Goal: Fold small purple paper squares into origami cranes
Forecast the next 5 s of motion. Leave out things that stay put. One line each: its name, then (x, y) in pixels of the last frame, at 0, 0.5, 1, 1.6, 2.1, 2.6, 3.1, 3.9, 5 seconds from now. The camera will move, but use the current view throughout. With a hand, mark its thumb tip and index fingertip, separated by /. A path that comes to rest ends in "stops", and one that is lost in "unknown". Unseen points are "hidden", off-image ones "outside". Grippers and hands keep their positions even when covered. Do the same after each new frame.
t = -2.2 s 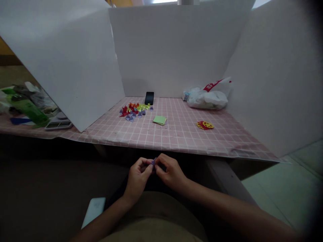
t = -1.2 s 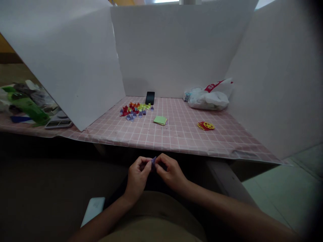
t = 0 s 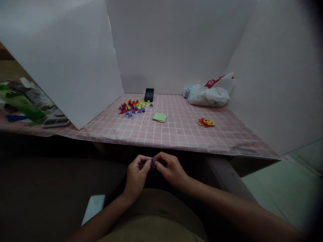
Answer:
left hand: (152, 160)/(152, 161) (151, 160)/(150, 161) (152, 163)/(153, 161) (150, 160)/(152, 160) (148, 159)/(152, 159) (151, 160)/(153, 158) (152, 161)/(153, 160) (153, 162)/(153, 160) (150, 160)/(149, 155)

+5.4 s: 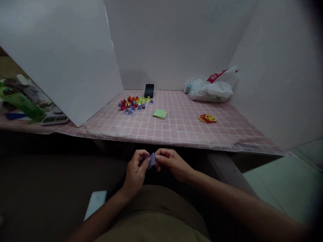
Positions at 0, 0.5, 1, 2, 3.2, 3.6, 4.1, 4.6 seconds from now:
small folded purple paper: (152, 160) (153, 160) (153, 162) (153, 158) (151, 156) (149, 159) (143, 146) (145, 147)
left hand: (149, 158)/(149, 157) (150, 156)/(150, 156) (153, 158)/(152, 159) (151, 159)/(151, 158) (151, 156)/(153, 153) (149, 154)/(152, 154) (141, 143)/(140, 142) (144, 146)/(142, 147)
right hand: (154, 158)/(154, 160) (154, 159)/(155, 160) (156, 159)/(156, 158) (158, 158)/(156, 161) (155, 164)/(148, 164) (155, 164)/(145, 163) unknown

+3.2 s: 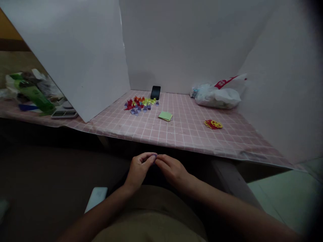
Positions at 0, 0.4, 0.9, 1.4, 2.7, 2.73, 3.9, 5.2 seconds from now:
small folded purple paper: (155, 157) (153, 159) (148, 146) (150, 147) (156, 164) (156, 164) (157, 158) (158, 170)
left hand: (155, 156)/(157, 154) (154, 154)/(156, 155) (146, 143)/(146, 142) (150, 146)/(148, 146) (160, 161)/(159, 164) (161, 161)/(159, 164) (159, 157)/(157, 152) (158, 165)/(160, 170)

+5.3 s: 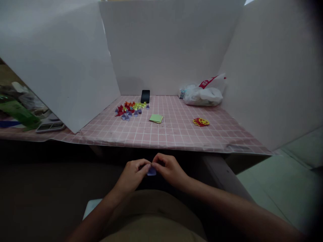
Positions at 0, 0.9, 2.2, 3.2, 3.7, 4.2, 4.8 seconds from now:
left hand: (150, 166)/(154, 169) (153, 175)/(154, 177) (149, 162)/(150, 161) (152, 163)/(153, 167) (154, 166)/(151, 169) (152, 164)/(151, 168) (150, 164)/(150, 169)

